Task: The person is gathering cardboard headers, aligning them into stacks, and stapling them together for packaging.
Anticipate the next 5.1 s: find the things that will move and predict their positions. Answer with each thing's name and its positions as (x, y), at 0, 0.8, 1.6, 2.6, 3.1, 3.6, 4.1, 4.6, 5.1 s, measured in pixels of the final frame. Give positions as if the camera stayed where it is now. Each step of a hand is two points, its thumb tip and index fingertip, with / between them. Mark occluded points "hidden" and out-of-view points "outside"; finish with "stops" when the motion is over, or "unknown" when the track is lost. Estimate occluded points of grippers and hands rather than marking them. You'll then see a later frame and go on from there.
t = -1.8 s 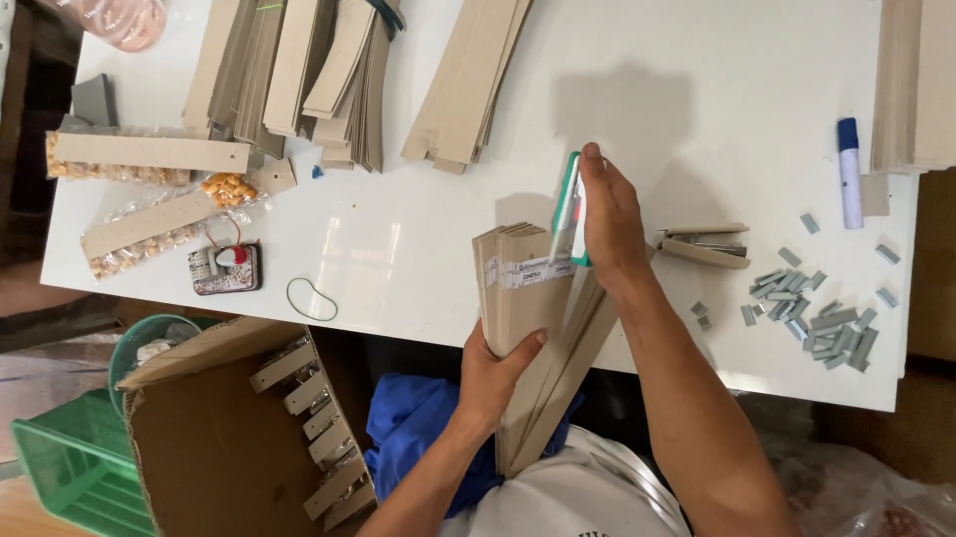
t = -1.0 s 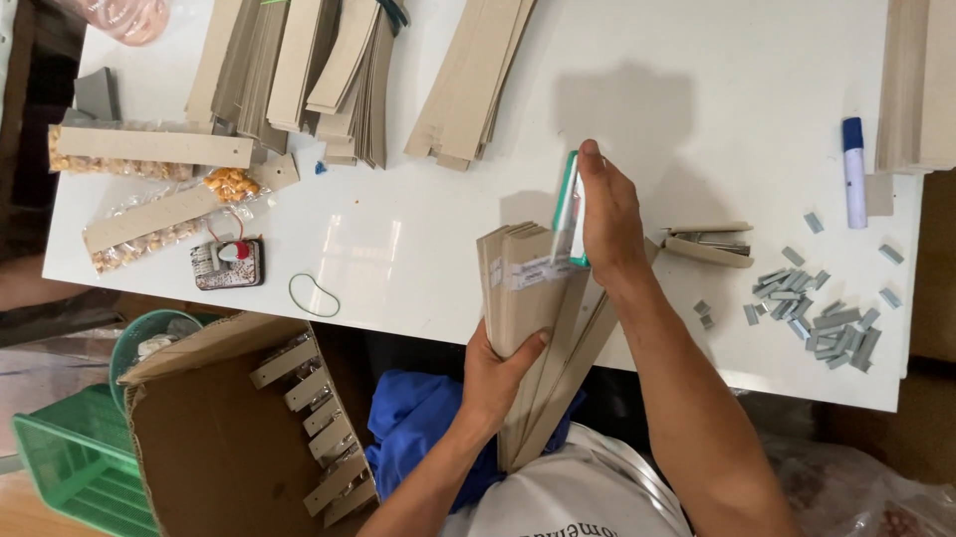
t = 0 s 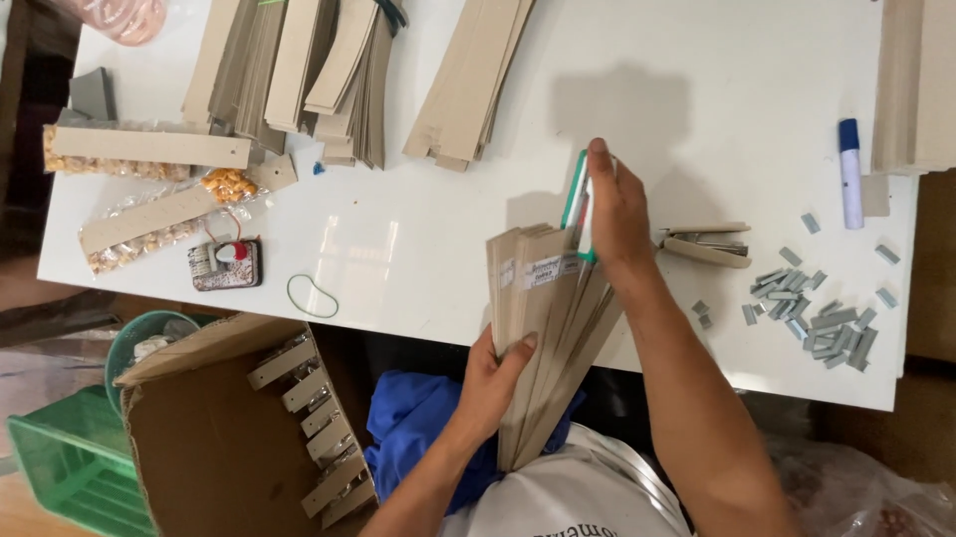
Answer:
green and white stapler: (580, 206) (572, 210) (566, 208) (570, 208) (556, 215) (555, 216) (567, 213) (552, 219) (636, 254)
fanned bunch of labeled cardboard headers: (544, 336) (538, 335) (537, 333) (541, 335) (535, 336) (533, 336) (535, 337) (536, 338) (523, 328)
left hand: (535, 330)/(534, 306) (540, 329)/(524, 301) (536, 331)/(521, 303) (526, 332)/(529, 310) (532, 333)/(519, 308) (524, 331)/(512, 305) (519, 336)/(517, 315) (532, 334)/(520, 312) (499, 315)/(441, 282)
right hand: (599, 150)/(574, 177) (591, 139)/(586, 150) (582, 144)/(574, 164) (579, 147)/(567, 190) (567, 150)/(555, 197) (564, 147)/(539, 191) (584, 151)/(561, 189) (565, 154)/(554, 199) (702, 198)/(632, 214)

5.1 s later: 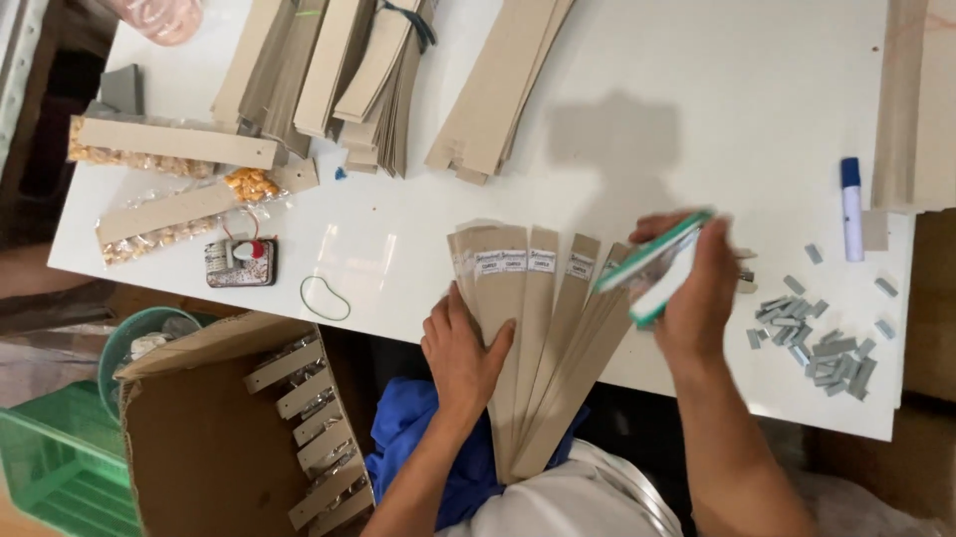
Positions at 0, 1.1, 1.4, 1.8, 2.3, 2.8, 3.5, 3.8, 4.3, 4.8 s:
green and white stapler: (657, 268) (683, 402) (674, 401) (677, 423) (678, 396) (600, 384) (599, 384) (609, 382) (612, 373) (590, 361)
strip of staples: hidden (678, 334) (678, 334) (636, 331) (582, 326) hidden hidden hidden hidden hidden
left hand: (511, 325)/(455, 289) (641, 380)/(616, 404) (669, 363)/(636, 389) (653, 338)/(669, 331) (595, 332)/(600, 313) (602, 378)/(608, 358) (584, 396)/(580, 371) (600, 402)/(600, 379) (589, 390)/(590, 373) (577, 390)/(578, 382)
right hand: (725, 218)/(654, 231) (802, 386)/(795, 387) (691, 416)/(673, 395) (685, 453)/(681, 406) (687, 428)/(686, 386) (619, 409)/(636, 401) (640, 384)/(639, 400) (645, 378)/(630, 394) (630, 386)/(648, 392) (632, 397)/(630, 350)

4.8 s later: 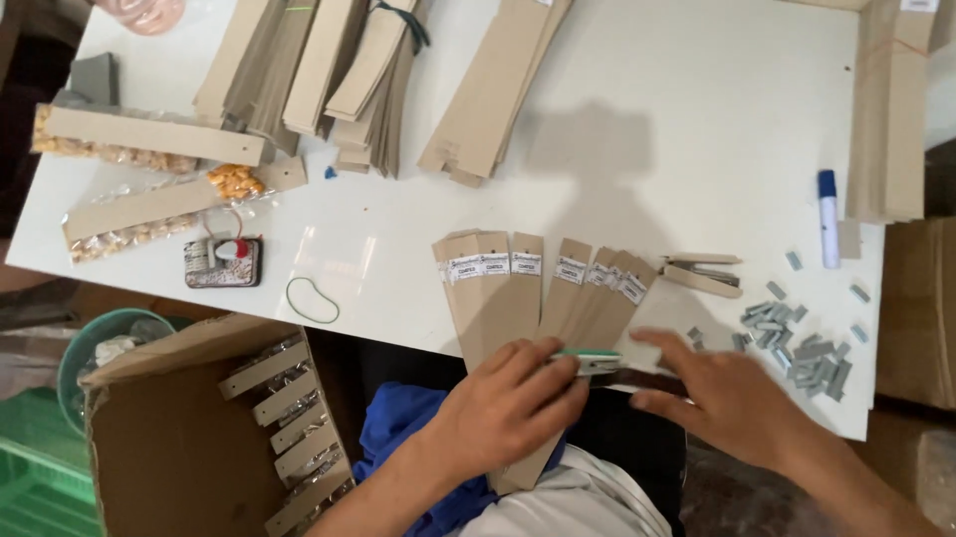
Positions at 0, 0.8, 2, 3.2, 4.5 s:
green and white stapler: (592, 365) (547, 245) (542, 220) (532, 225) (531, 225)
fanned bunch of labeled cardboard headers: (533, 334) (528, 354) stops
left hand: (584, 394)/(585, 387) (497, 358)/(445, 317) (499, 313)/(505, 302) (516, 330)/(498, 312) (507, 329)/(497, 313)
right hand: (631, 401)/(627, 354) (521, 246)/(530, 231) (517, 203)/(518, 224) (538, 170)/(520, 203) (533, 169)/(547, 175)

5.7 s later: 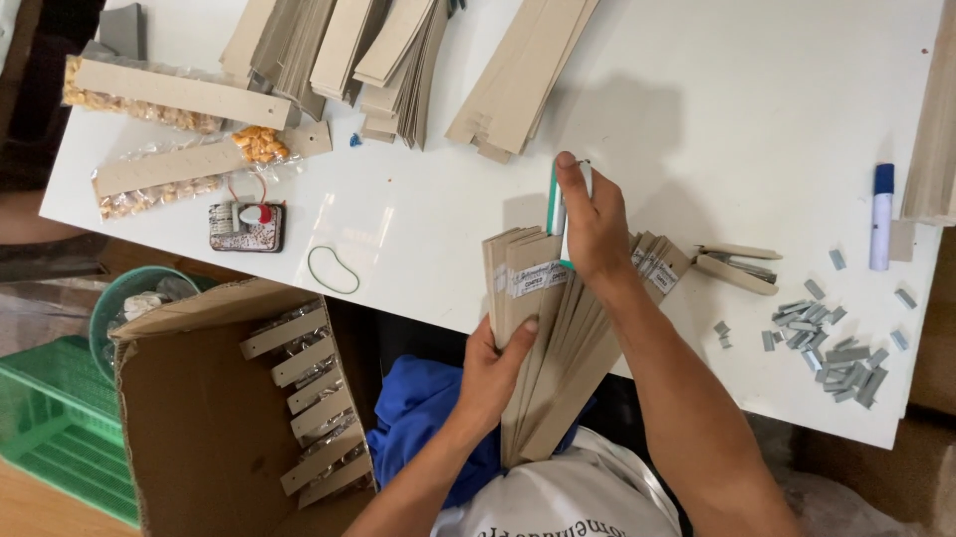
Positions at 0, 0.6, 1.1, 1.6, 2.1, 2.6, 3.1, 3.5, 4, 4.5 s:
left hand: (529, 319)/(531, 306) (532, 319)/(524, 301) (522, 316)/(512, 303) (535, 315)/(532, 305) (532, 316)/(522, 304) (531, 318)/(523, 302) (526, 320)/(527, 311) stops
right hand: (566, 160)/(552, 198) (563, 166)/(553, 205) (578, 153)/(565, 185) (569, 164)/(557, 207) (565, 164)/(548, 202) (569, 165)/(550, 191) (587, 159)/(570, 196) (574, 162)/(558, 204) (588, 160)/(561, 195) (582, 159)/(564, 204)

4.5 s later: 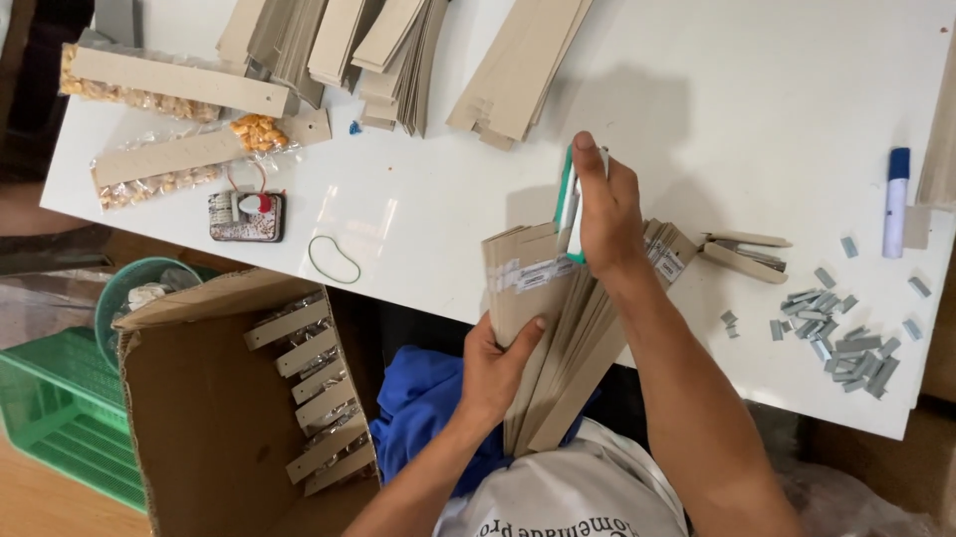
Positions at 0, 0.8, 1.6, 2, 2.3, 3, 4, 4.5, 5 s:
green and white stapler: (572, 204) (571, 207) (570, 197) (551, 214) (558, 204) (552, 200) (546, 208) (537, 206) (540, 199)
left hand: (537, 316)/(534, 301) (523, 307)/(537, 308) (519, 309)/(523, 300) (530, 311)/(524, 305) (514, 310)/(524, 301) (517, 312)/(523, 306) (526, 316)/(523, 300) (525, 311)/(521, 297) (520, 305)/(523, 294)
right hand: (585, 142)/(567, 190) (580, 144)/(564, 191) (586, 131)/(555, 176) (561, 151)/(546, 197) (571, 140)/(550, 187) (559, 133)/(535, 180) (550, 141)/(539, 188) (532, 142)/(521, 190) (533, 136)/(519, 184)

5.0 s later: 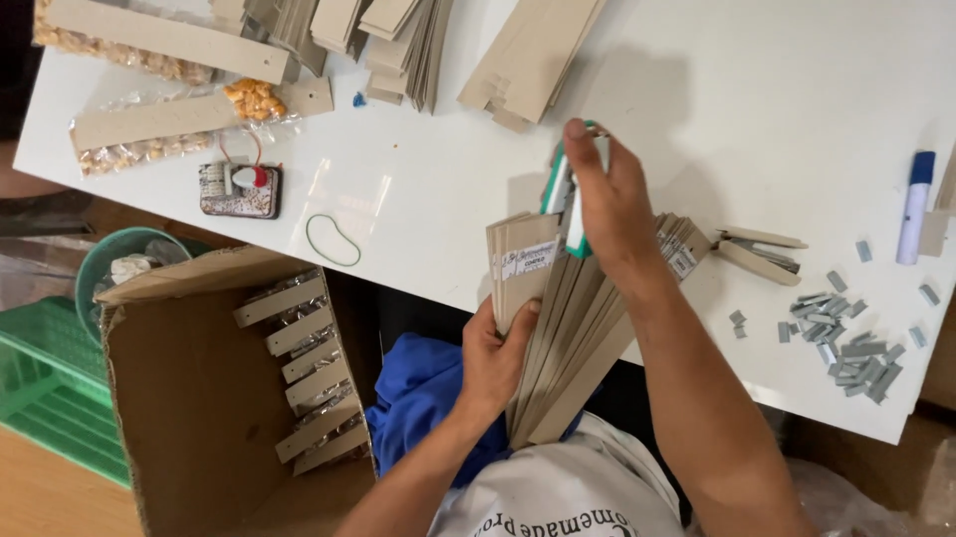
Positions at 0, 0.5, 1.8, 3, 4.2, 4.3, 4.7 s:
green and white stapler: (568, 191) (556, 200) (547, 198) (544, 192) (545, 195) (540, 194) (524, 203)
left hand: (532, 300)/(535, 287) (530, 305)/(526, 297) (527, 300)/(522, 287) (518, 301)/(523, 285) (505, 311)/(527, 315) (507, 304)/(520, 295) (521, 306)/(520, 303)
right hand: (568, 123)/(543, 174) (566, 130)/(543, 176) (550, 137)/(529, 182) (547, 128)/(526, 176) (550, 128)/(541, 175) (545, 126)/(530, 171) (524, 133)/(511, 187)

